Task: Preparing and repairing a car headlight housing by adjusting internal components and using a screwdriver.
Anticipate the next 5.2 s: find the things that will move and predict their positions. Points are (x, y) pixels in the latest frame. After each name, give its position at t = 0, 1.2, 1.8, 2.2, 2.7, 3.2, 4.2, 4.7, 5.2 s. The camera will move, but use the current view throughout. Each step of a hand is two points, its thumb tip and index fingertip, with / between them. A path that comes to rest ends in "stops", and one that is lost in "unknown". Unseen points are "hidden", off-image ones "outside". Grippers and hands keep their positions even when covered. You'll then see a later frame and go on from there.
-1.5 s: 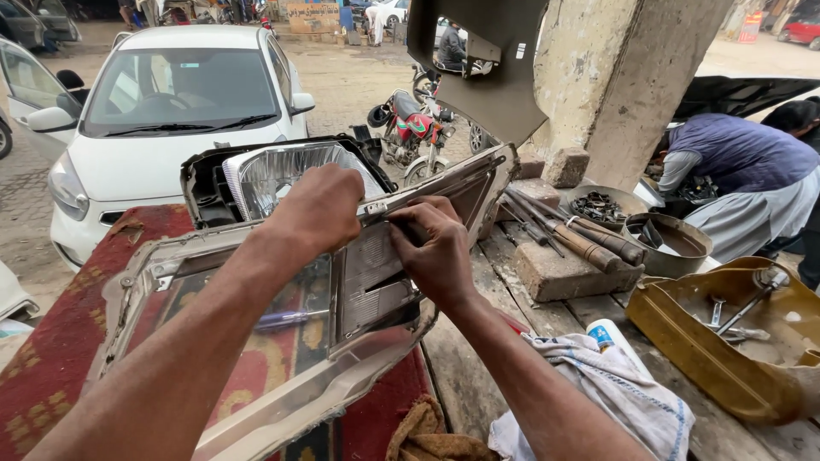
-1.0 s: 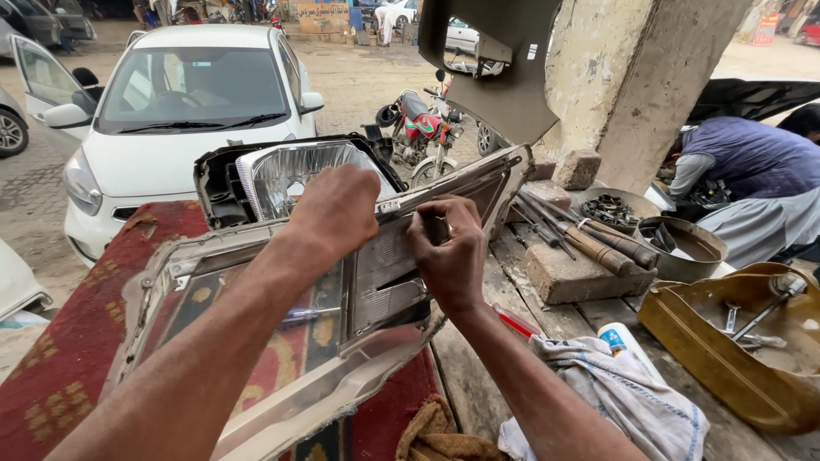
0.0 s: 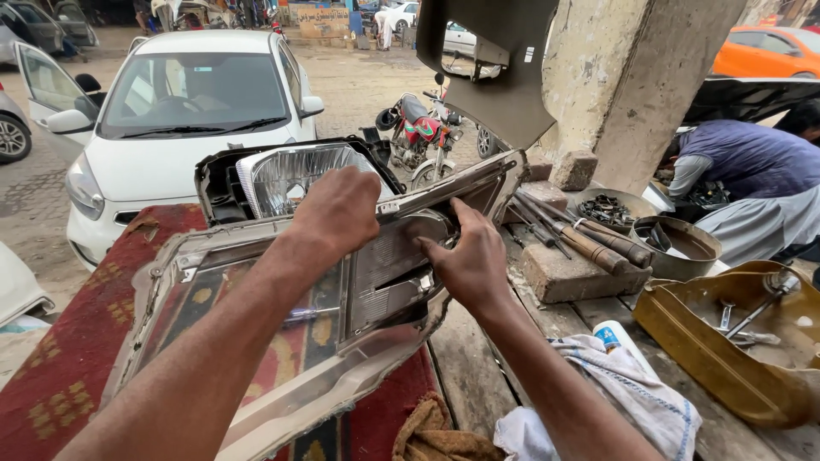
left hand: (357, 214)/(363, 224) (355, 214)/(362, 226) (346, 228)/(355, 224) (322, 236)/(358, 216) (331, 211)/(335, 228) (334, 216)/(336, 224) (348, 228)/(353, 237) (349, 229)/(352, 231) (353, 224)/(358, 230)
right hand: (417, 242)/(450, 202) (443, 236)/(459, 230) (444, 235)/(456, 233) (443, 233)/(455, 232) (445, 235)/(457, 236) (446, 237)/(458, 239) (445, 246)/(458, 247) (449, 240)/(463, 239) (455, 243)/(469, 243)

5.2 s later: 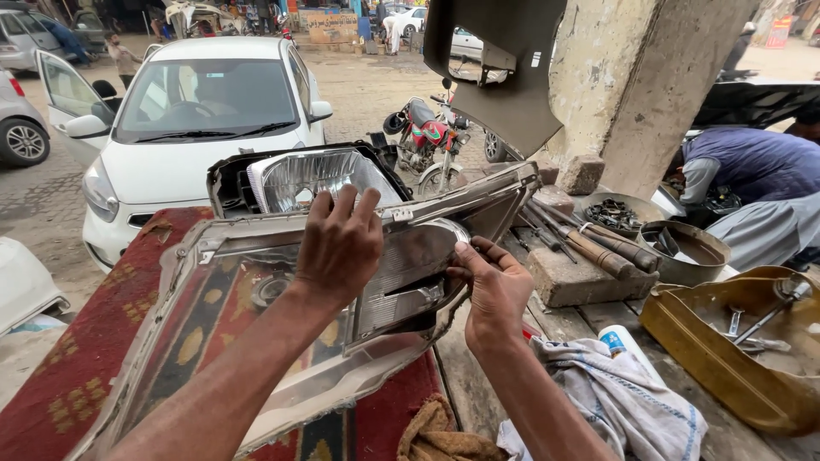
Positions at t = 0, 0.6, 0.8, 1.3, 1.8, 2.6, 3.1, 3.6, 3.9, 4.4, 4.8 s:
left hand: (361, 221)/(365, 228) (364, 223)/(369, 227) (363, 224)/(369, 226) (361, 223)/(367, 225) (365, 219)/(371, 219) (381, 220)/(365, 221) (392, 217)/(368, 216) (391, 219)/(366, 212) (398, 217)/(372, 208) (390, 211)/(371, 208) (386, 215)/(373, 209)
right hand: (460, 241)/(474, 241) (455, 245)/(470, 245) (455, 245)/(471, 245) (461, 236)/(473, 236) (460, 232)/(473, 233) (458, 232)/(470, 231) (458, 230)/(469, 230) (477, 229)/(475, 222) (426, 212)/(430, 201) (411, 208)/(413, 199) (408, 208)/(412, 205)

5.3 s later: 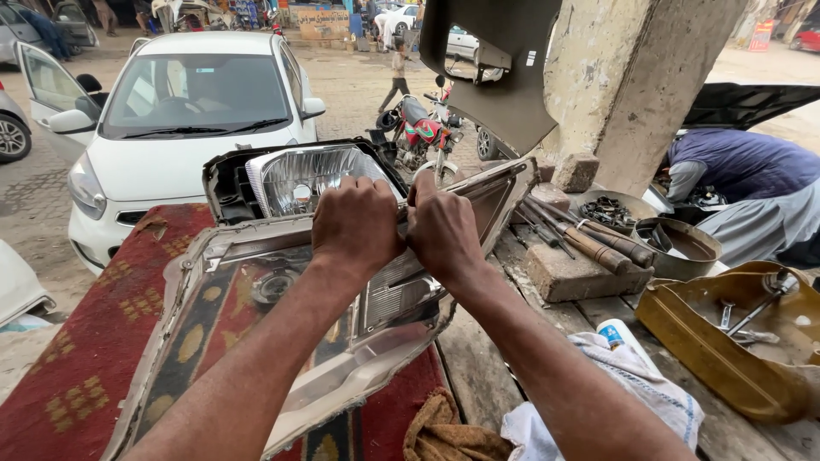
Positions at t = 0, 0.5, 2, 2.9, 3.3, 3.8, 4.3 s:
red-handled screwdriver: (527, 328) (527, 328) (527, 328) (523, 293) (537, 211) (495, 219) (490, 222)
right hand: (408, 213)/(411, 207) (404, 207)/(405, 205) (415, 245)/(408, 206) (504, 288)/(510, 280) (505, 200)/(521, 190) (484, 211)/(501, 197) (480, 217)/(495, 202)

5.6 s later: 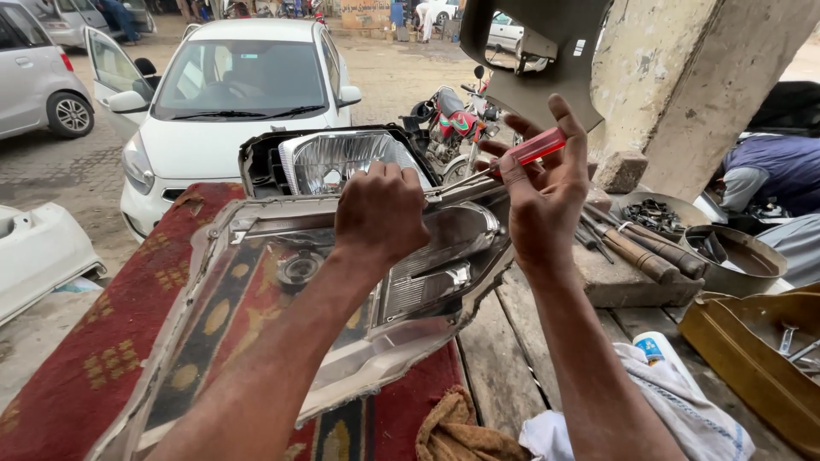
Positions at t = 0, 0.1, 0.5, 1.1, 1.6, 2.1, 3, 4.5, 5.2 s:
red-handled screwdriver: (502, 163) (495, 168) (475, 168) stops
left hand: (411, 208)/(398, 194) (411, 207)/(398, 194) (387, 201)/(390, 201) (385, 201)/(387, 200) (387, 198)/(382, 200) (389, 198)/(382, 197) (403, 198)/(378, 192) stops
right hand: (507, 153)/(560, 100) (505, 150)/(554, 103) (480, 159)/(523, 103) (490, 151)/(526, 101) (480, 148)/(524, 105) (477, 151)/(515, 104) (494, 156)/(527, 107) (495, 154)/(517, 112) (491, 149)/(508, 119)

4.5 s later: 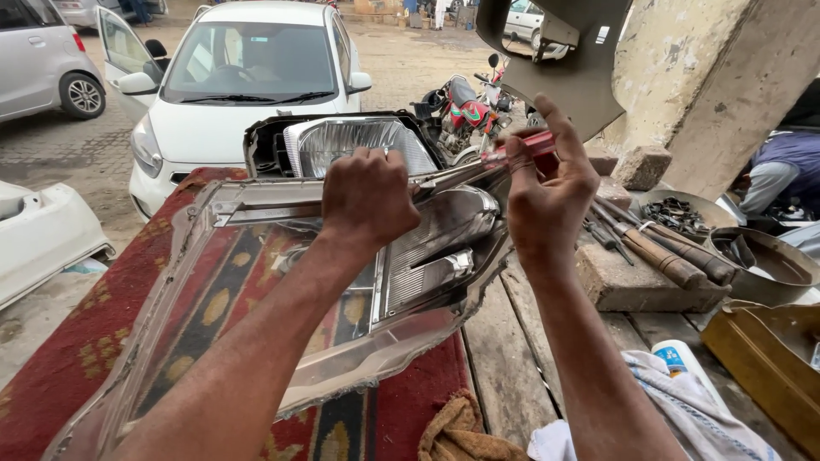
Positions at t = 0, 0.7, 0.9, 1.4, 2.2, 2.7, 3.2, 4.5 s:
right hand: (517, 145)/(545, 97) (513, 138)/(534, 105) (512, 138)/(536, 96) (515, 140)/(535, 95) (505, 139)/(534, 94) (505, 141)/(539, 91) (510, 137)/(550, 88) (503, 146)/(514, 108)

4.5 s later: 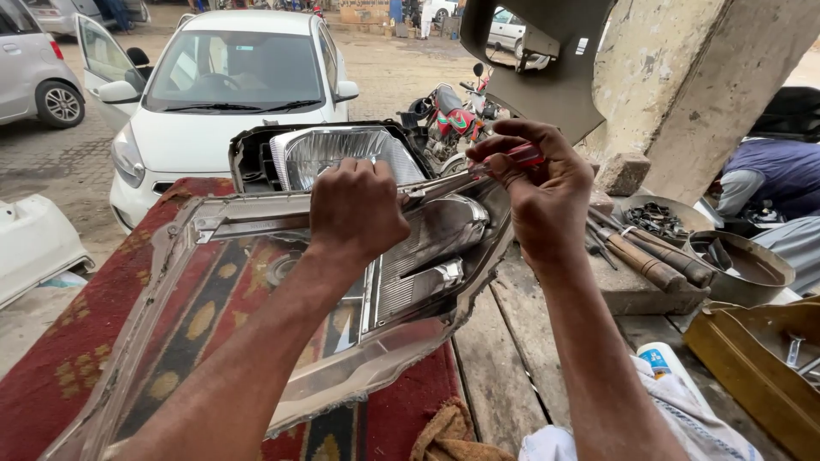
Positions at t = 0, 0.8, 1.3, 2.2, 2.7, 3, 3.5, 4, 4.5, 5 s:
red-handled screwdriver: (477, 168) (478, 174) (473, 168) (474, 170) (605, 274) hidden hidden hidden hidden (603, 223)
right hand: (488, 156)/(497, 119) (497, 146)/(524, 110) (493, 154)/(508, 113) (493, 153)/(508, 119) (587, 191)/(577, 184) (564, 297)/(575, 293) (561, 307)/(561, 316) (563, 314)/(559, 323) (556, 254)/(555, 255) (575, 161)/(575, 150)

